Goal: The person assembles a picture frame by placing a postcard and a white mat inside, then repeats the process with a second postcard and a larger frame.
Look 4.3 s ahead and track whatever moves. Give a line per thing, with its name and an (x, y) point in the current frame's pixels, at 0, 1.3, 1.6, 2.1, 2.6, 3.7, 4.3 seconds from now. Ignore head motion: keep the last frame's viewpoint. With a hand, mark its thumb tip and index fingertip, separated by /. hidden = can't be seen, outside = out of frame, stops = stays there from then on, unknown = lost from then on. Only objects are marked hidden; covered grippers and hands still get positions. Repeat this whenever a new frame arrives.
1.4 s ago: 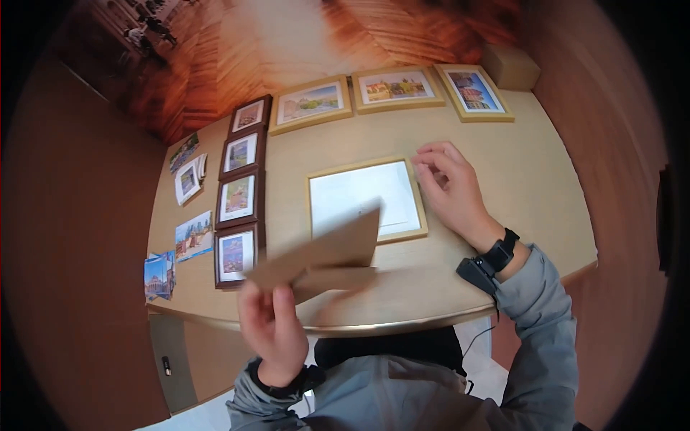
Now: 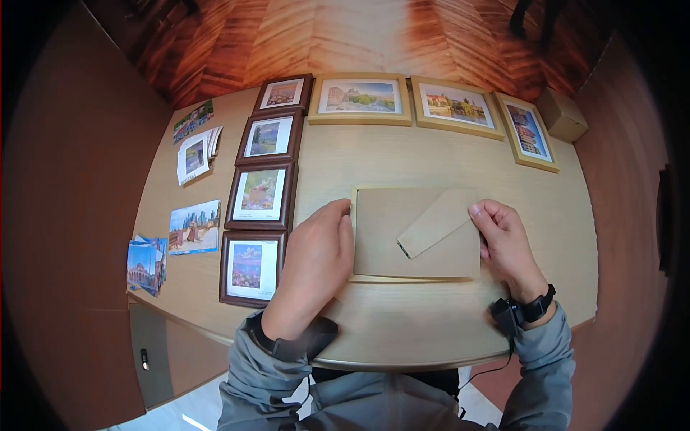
gold picture frame with Venice canal postcard: (412, 237) (415, 234) (417, 231) (417, 232) (429, 235) (474, 184) (442, 166)
brown backing board with stand: (416, 233) (418, 234) (421, 232) (421, 234) (436, 232) hidden hidden
left hand: (345, 217)/(346, 204) (368, 233)/(349, 216) (372, 233)/(356, 203) (376, 232)/(370, 230) (394, 240)/(385, 237) (385, 220)/(384, 216) (381, 215)/(398, 201)
right hand: (470, 205)/(471, 228) (466, 221)/(483, 235) (466, 227)/(481, 235) (467, 228)/(480, 229) (405, 304)/(416, 270) (533, 179)/(522, 182) (519, 186)/(508, 182)

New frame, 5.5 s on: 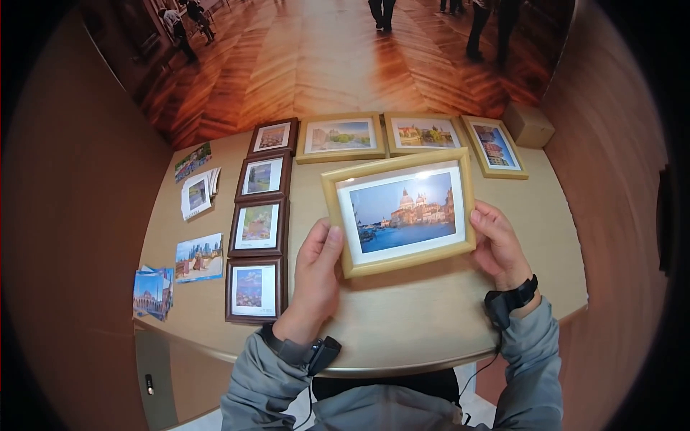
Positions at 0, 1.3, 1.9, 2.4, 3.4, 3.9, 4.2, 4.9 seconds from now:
gold picture frame with Venice canal postcard: (400, 212) (390, 216) (387, 220) (385, 233) stops
left hand: (335, 225)/(352, 220) (320, 221)/(341, 210) (318, 222)/(338, 212) (327, 230)/(335, 223) (358, 256)/(336, 223) (373, 270)/(337, 224) (374, 269)/(338, 223) (371, 270)/(341, 228)
right hand: (473, 211)/(449, 202) (461, 216)/(439, 208) (454, 220)/(440, 214) (440, 229)/(431, 226) (437, 232)/(434, 229) (437, 231)/(434, 229) (436, 231)/(434, 230) (441, 246)/(455, 254)

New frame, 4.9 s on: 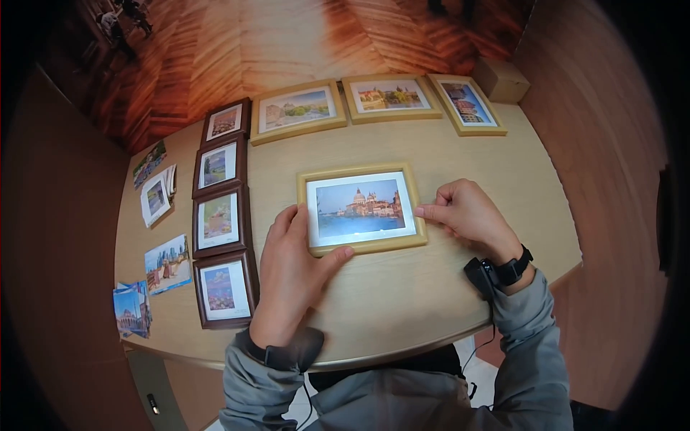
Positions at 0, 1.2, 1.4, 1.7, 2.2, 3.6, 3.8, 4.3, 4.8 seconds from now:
gold picture frame with Venice canal postcard: (361, 209) (308, 171) (307, 169) (303, 165) stops
left hand: (346, 252)/(306, 209) (318, 225)/(296, 213) (323, 226)/(305, 221) (324, 227)/(306, 222) (324, 228)/(306, 222) (322, 226)/(304, 222) (326, 227)/(311, 224) (321, 225)/(319, 227) (329, 224)/(328, 233)
right hand: (420, 214)/(437, 221) (343, 204)/(348, 142) (339, 202)/(345, 142) (339, 199)/(345, 139) (335, 198)/(346, 138) (341, 194)/(343, 138) (347, 195)/(356, 138) (400, 232)/(402, 187) (461, 157)/(468, 138)

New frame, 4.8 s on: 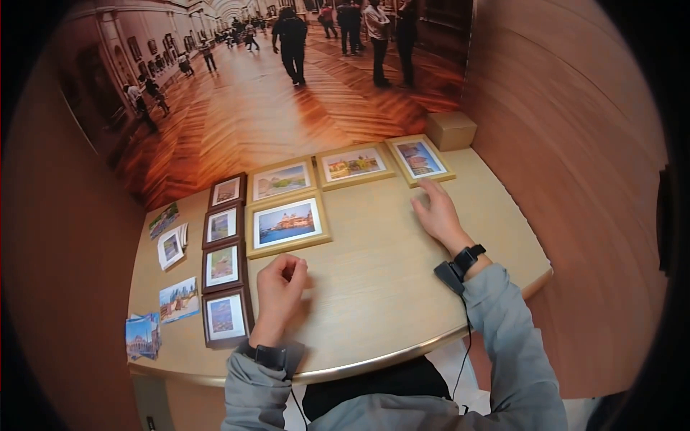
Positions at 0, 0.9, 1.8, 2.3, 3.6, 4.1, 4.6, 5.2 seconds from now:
gold picture frame: (420, 158) (449, 201) (359, 308) (342, 309) (419, 238) (404, 240) (401, 228) (378, 243)
clear plastic pane: hidden (445, 203) (356, 309) (339, 308) (341, 307) (343, 307) (349, 321) (347, 323)
white paper mat: (420, 158) (448, 201) (358, 308) (340, 308) (341, 308) (343, 308) (350, 321) (349, 325)
postcard of colorful townhouses: (420, 158) (448, 201) (358, 308) (340, 308) (341, 308) (343, 308) (350, 321) (349, 325)
left hand: (303, 262)/(303, 269) (307, 264)/(306, 269) (319, 281)/(316, 277) (306, 282)/(302, 277) (317, 284)/(311, 271) (328, 325)/(325, 278) (329, 337)/(329, 291) (326, 336)/(332, 292)
right hand: (410, 203)/(416, 186) (441, 256)/(452, 235) (409, 329)/(411, 319) (393, 329)/(390, 317) (417, 267)/(405, 275) (411, 268)/(409, 257) (390, 262)/(387, 254) (372, 272)/(365, 270)

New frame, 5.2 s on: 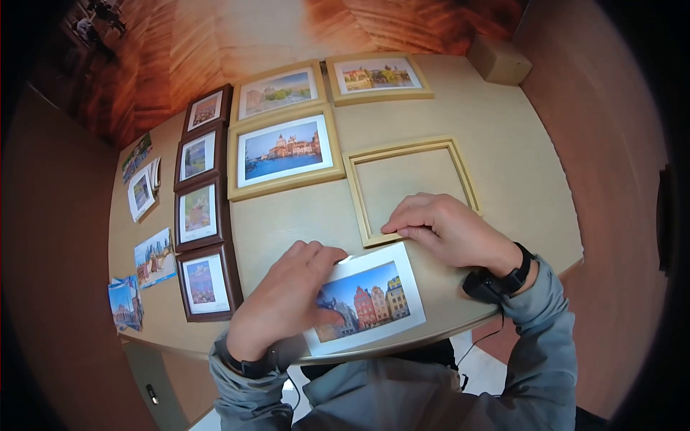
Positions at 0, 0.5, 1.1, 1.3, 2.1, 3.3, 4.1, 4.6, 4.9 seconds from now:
gold picture frame: (412, 191) (410, 193) (415, 197) (411, 198) (451, 185) stops
clear plastic pane: (361, 298) (363, 308) (373, 299) (370, 298) (368, 282) stops
left hand: (333, 317)/(344, 259) (335, 318)/(351, 262) (349, 289)/(357, 263) (351, 283)/(358, 263) (324, 220)/(297, 179) (330, 222)/(299, 175) (331, 223)/(300, 176) (359, 264)/(346, 213) (357, 280)/(357, 240)
right hand: (402, 235)/(392, 231) (404, 230)/(399, 226) (404, 236)/(395, 234) (408, 238)/(397, 236) (446, 230)/(444, 219) (445, 230)/(443, 218) (444, 229)/(444, 219) (443, 230)/(444, 218) (436, 235)/(435, 223)

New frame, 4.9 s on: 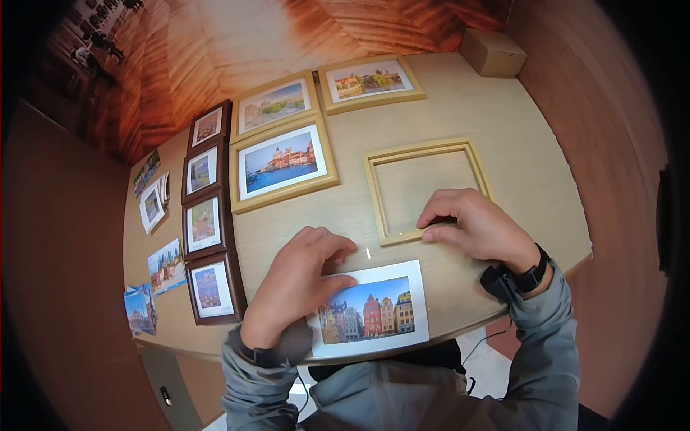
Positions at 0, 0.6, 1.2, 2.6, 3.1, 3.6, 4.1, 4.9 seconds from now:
clear plastic pane: (365, 289) (380, 252) (436, 178) (422, 182) (426, 196) stops
left hand: (350, 285)/(349, 246) (344, 249)/(345, 234) (324, 230)/(329, 220) (335, 237)/(338, 232) (335, 238)/(340, 232) (335, 242)/(335, 235) (345, 304)/(346, 267) (346, 291)/(342, 271)
right hand: (428, 239)/(427, 227) (420, 223)/(417, 229) (487, 158)/(484, 152) (469, 165)/(467, 149) (468, 168)/(466, 152) (477, 166)/(479, 161) (469, 165)/(468, 168) (467, 167)/(465, 172)

